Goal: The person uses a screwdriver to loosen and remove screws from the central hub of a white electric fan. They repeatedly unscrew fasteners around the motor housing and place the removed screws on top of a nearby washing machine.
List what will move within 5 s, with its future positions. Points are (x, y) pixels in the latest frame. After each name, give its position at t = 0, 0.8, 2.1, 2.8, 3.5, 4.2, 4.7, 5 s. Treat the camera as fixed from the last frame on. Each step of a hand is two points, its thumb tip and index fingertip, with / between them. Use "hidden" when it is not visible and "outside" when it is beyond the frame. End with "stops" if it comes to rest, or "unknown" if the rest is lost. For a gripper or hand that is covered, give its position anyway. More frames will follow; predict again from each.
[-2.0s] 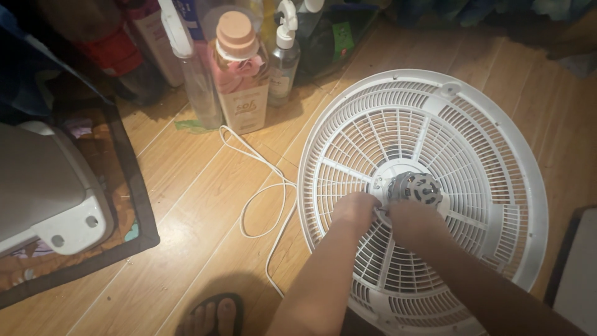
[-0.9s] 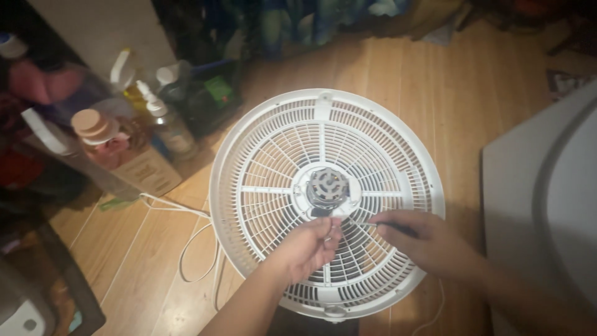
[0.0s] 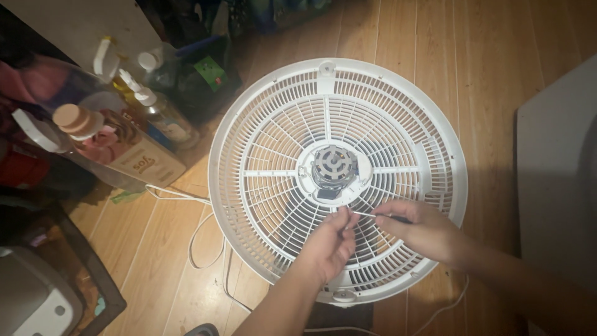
small black-handled screwdriver: (386, 217) (389, 210) (350, 206) (327, 189) (327, 188) (331, 196) hidden hidden
small metal screw: (351, 212) (352, 202) (339, 203) hidden hidden hidden hidden hidden
left hand: (342, 208)/(350, 212) (344, 199)/(356, 198) (335, 203)/(339, 206) (330, 200)/(327, 196) (329, 199)/(327, 192) (333, 204)/(331, 194) (328, 205)/(332, 197) (333, 202)/(334, 197)
right hand: (373, 220)/(371, 217) (377, 211)/(378, 207) (350, 209)/(349, 205) (329, 196)/(339, 195) (332, 189)/(348, 200) (344, 203)/(335, 193) (328, 200)/(342, 200) (337, 203)/(328, 196)

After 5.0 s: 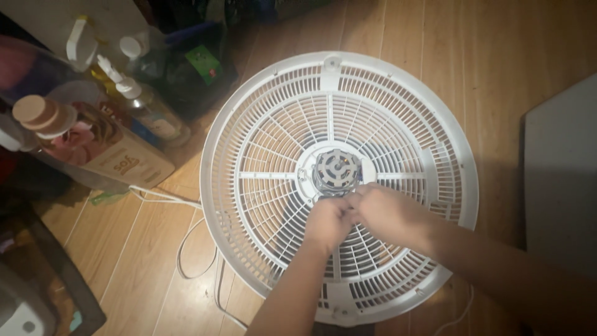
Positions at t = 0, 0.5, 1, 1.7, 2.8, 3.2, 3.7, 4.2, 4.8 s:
small black-handled screwdriver: hidden hidden (361, 208) (364, 212) (368, 219) hidden hidden hidden hidden
left hand: (358, 213)/(359, 207) (361, 216)/(360, 205) (366, 222)/(366, 204) (364, 220)/(361, 211) (355, 231)/(361, 220) (357, 220)/(345, 209) (360, 219)/(344, 219) (352, 233)/(355, 221) (356, 244)/(361, 225)
right hand: (363, 215)/(353, 205) (371, 216)/(364, 204) (361, 213)/(371, 216) (372, 207)/(381, 214) (383, 225)/(382, 220) (391, 222)/(391, 219) (379, 229)/(379, 228) (387, 221)/(386, 217) (384, 222)/(389, 228)

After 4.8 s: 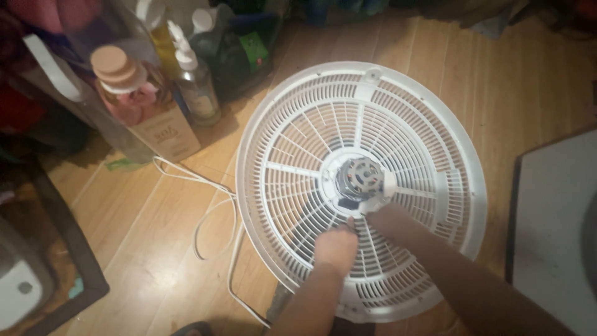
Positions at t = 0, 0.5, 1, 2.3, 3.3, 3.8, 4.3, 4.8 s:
small black-handled screwdriver: hidden (386, 221) (430, 258) (398, 252) (390, 236) (381, 233) (389, 240) (368, 216)
small metal screw: hidden hidden (366, 256) hidden (362, 231) (361, 230) (359, 221) (357, 213)
left hand: (343, 236)/(346, 217) (349, 235)/(351, 227) (375, 232)/(378, 217) (368, 234)/(375, 235) (361, 237)/(360, 233) (358, 236)/(358, 229) (365, 235)/(366, 233) (355, 216)/(352, 214)
right hand: (367, 213)/(371, 219) (385, 225)/(380, 224) (424, 265)/(408, 242) (381, 243)/(388, 252) (395, 244)/(384, 230) (388, 246)/(379, 228) (393, 252)/(384, 234) (376, 235)/(367, 220)

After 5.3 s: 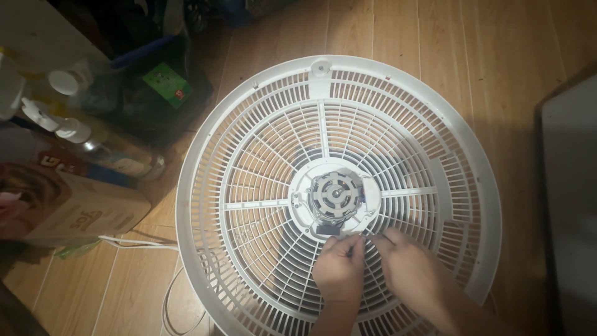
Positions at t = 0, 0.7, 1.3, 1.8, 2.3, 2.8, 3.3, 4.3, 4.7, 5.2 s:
small black-handled screwdriver: (371, 237) (369, 238) (369, 230) (369, 233) (368, 232) (381, 225) (390, 223) (412, 229) (426, 238) (425, 238)
small metal screw: (362, 236) (361, 236) hidden hidden hidden hidden hidden (387, 233) (389, 235) (393, 235)
left hand: (361, 240)/(357, 235) (359, 240)/(356, 234) (359, 240)/(355, 237) (362, 240)/(355, 233) (363, 241)/(357, 233) (371, 243)/(364, 235) (381, 249)/(374, 236) (388, 244)/(386, 237) (385, 243)/(385, 236) (390, 241)/(392, 237)
right hand: (387, 257)/(374, 238) (383, 258)/(370, 236) (383, 246)/(370, 235) (389, 249)/(380, 243) (386, 246)/(385, 241) (394, 226)/(389, 227) (379, 228)/(376, 213) (410, 235)/(406, 227) (418, 241)/(410, 234) (419, 243)/(413, 235)

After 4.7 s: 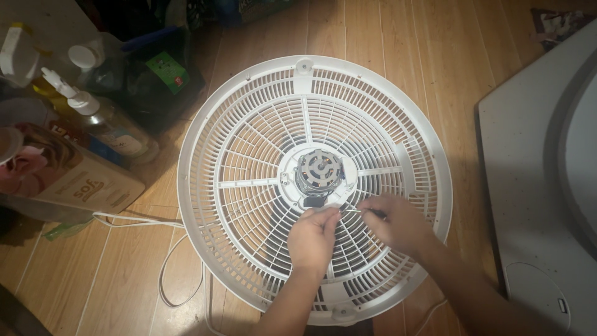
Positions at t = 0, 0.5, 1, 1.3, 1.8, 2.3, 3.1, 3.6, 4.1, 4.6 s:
small black-handled screwdriver: (371, 212) (371, 212) (364, 191) (363, 190) (360, 189) (343, 188) (336, 186) (342, 184) (347, 184) (338, 190)
small metal screw: (340, 210) (344, 211) (342, 189) (339, 188) (337, 187) hidden hidden hidden hidden hidden
left hand: (336, 216)/(337, 212) (341, 216)/(343, 212) (339, 196)/(339, 192) (335, 194)/(337, 190) (333, 194)/(335, 189) (333, 194)/(331, 189) (333, 190)/(330, 187) (340, 191)/(336, 186) (342, 190)/(338, 185) (343, 186)/(340, 180)
right hand: (364, 214)/(359, 210) (365, 216)/(362, 211) (359, 193)/(360, 188) (357, 192)/(358, 188) (355, 191)/(355, 188) (346, 189)/(347, 188) (342, 189)/(345, 189) (349, 186)/(350, 187) (361, 191)/(353, 181) (341, 184)/(345, 177)

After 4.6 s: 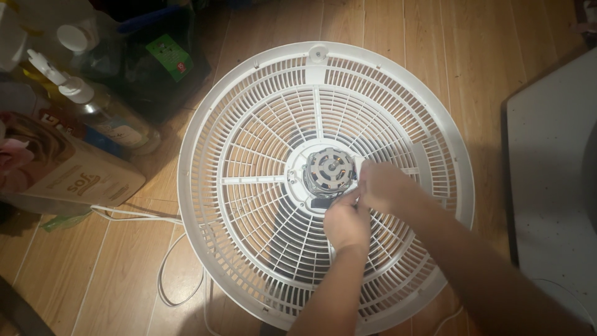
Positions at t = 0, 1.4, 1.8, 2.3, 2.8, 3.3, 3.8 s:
small black-handled screwdriver: (358, 197) (366, 192) hidden hidden hidden hidden (381, 206)
left hand: (366, 194)/(362, 187) (370, 194)/(364, 186) (357, 252)/(353, 216) (358, 250)/(359, 214) (363, 245)/(359, 229) (364, 250)/(364, 249) (364, 242)/(365, 239)
right hand: (362, 191)/(366, 183) (377, 190)/(376, 188) (389, 197)/(394, 197) (386, 201)/(388, 199) (392, 206)/(391, 205) (384, 210)/(388, 206) (385, 206)/(389, 203)

